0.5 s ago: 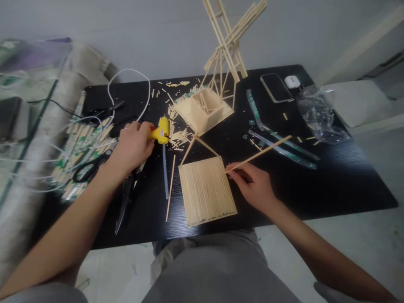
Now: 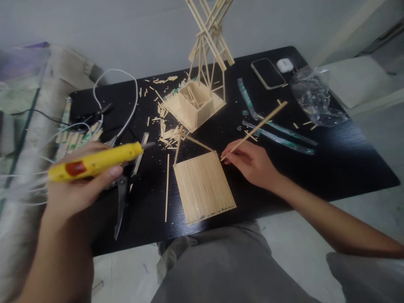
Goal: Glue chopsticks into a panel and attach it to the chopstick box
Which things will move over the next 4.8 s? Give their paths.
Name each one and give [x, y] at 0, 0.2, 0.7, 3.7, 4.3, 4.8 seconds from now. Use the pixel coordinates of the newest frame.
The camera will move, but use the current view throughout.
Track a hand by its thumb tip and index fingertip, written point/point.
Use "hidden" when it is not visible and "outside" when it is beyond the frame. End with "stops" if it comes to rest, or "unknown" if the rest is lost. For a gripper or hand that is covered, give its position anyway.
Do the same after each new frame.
yellow hot glue gun: [98, 161] [158, 184] [198, 184] hidden [133, 144] [140, 146]
wooden chopstick: [254, 130] [248, 112] [242, 117] [225, 157] [221, 158] [224, 161]
left hand: [121, 161]/[118, 158] [157, 189]/[164, 182] [189, 184]/[193, 180] unknown
right hand: [225, 155]/[223, 156] [223, 142]/[220, 141] [223, 146]/[225, 145] [222, 166]/[211, 165] [219, 167]/[211, 167] [220, 167]/[215, 169]

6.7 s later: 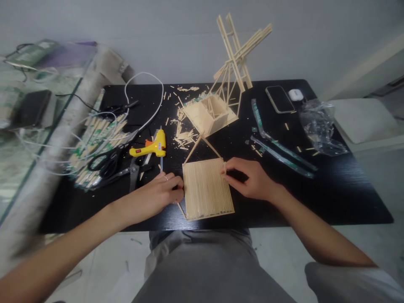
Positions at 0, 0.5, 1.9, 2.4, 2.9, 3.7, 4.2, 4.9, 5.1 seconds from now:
yellow hot glue gun: [155, 145] [155, 145] [147, 128] [150, 172] [161, 177] [161, 176] [147, 157] [156, 147] [156, 147]
wooden chopstick: [173, 192] [171, 171] [215, 204] [217, 203] [222, 201] [219, 200] [218, 201] [210, 185] [197, 176]
left hand: [177, 194]/[176, 205] [170, 174]/[173, 171] [144, 142]/[142, 127] [149, 176]/[142, 179] [160, 180]/[148, 185] [162, 179]/[149, 184] [149, 161]/[144, 158] [171, 171]/[175, 165] [192, 184]/[195, 173]
right hand: [224, 175]/[223, 175] [225, 171]/[220, 160] [203, 201]/[194, 200] [204, 200]/[196, 198] [209, 198]/[202, 198] [207, 198]/[198, 196] [206, 199]/[198, 196] [198, 187]/[188, 185] [190, 181]/[185, 182]

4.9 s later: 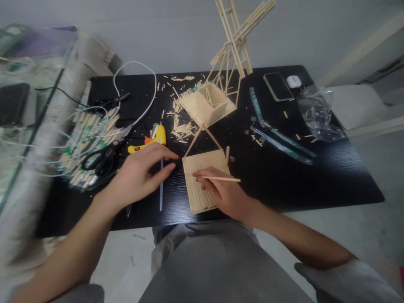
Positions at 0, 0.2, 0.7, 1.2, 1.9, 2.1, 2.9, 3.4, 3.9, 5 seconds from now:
wooden chopstick: [213, 178] [200, 168] [199, 158] [206, 159] [201, 157] [201, 158] [203, 158] [199, 161] stops
left hand: [172, 165]/[176, 159] [195, 177]/[198, 166] [202, 165]/[201, 162] [205, 166]/[204, 164] [201, 164]/[202, 161] [202, 165]/[201, 161] [203, 165]/[202, 162] [195, 136]/[196, 126] [208, 130]/[206, 129] [210, 129]/[209, 130]
right hand: [200, 180]/[190, 179] [192, 175]/[186, 176] [224, 185]/[225, 185] [221, 149]/[216, 149] [207, 152]/[206, 150] [208, 152]/[208, 152] [209, 154]/[211, 154] stops

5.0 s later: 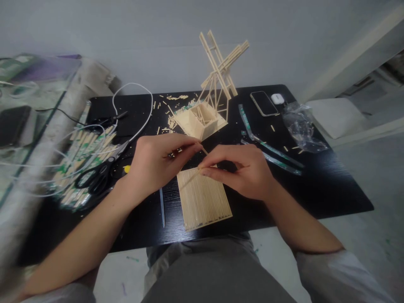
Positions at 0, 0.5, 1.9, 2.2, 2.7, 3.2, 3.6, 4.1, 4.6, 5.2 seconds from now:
left hand: [199, 148]/[199, 148] [201, 150]/[201, 153] [203, 152]/[202, 158] [201, 152]/[201, 159] [201, 153]/[202, 160] [200, 152]/[201, 160] [201, 153]/[201, 160] [202, 154]/[201, 159] [201, 153]/[202, 158] [200, 152]/[199, 154]

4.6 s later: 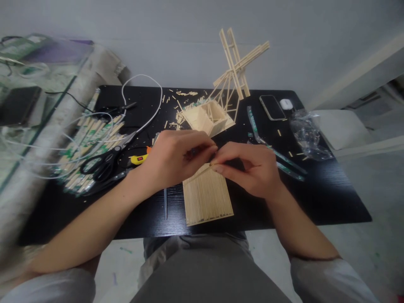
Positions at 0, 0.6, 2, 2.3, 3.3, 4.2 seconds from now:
left hand: [213, 149]/[213, 154] [212, 148]/[211, 150] [214, 164]/[215, 167] [213, 164]/[214, 166] [201, 146]/[200, 147] [197, 142]/[194, 145]
right hand: [213, 167]/[213, 167] [212, 168]/[212, 165] [214, 131]/[211, 133] [215, 133]/[212, 133] [209, 141]/[206, 143] [210, 142]/[209, 144]

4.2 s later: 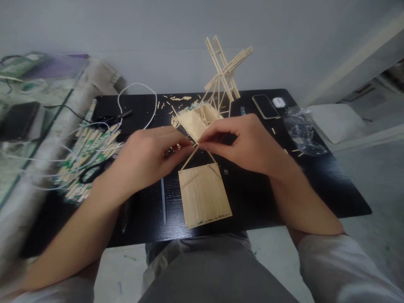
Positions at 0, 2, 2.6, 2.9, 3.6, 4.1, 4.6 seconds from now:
yellow hot glue gun: hidden [142, 122] [154, 124] [154, 123] [150, 116] [147, 111] [166, 128]
left hand: [188, 146]/[186, 149] [150, 131]/[145, 136] [163, 134]/[156, 141] [162, 134]/[151, 143] unknown

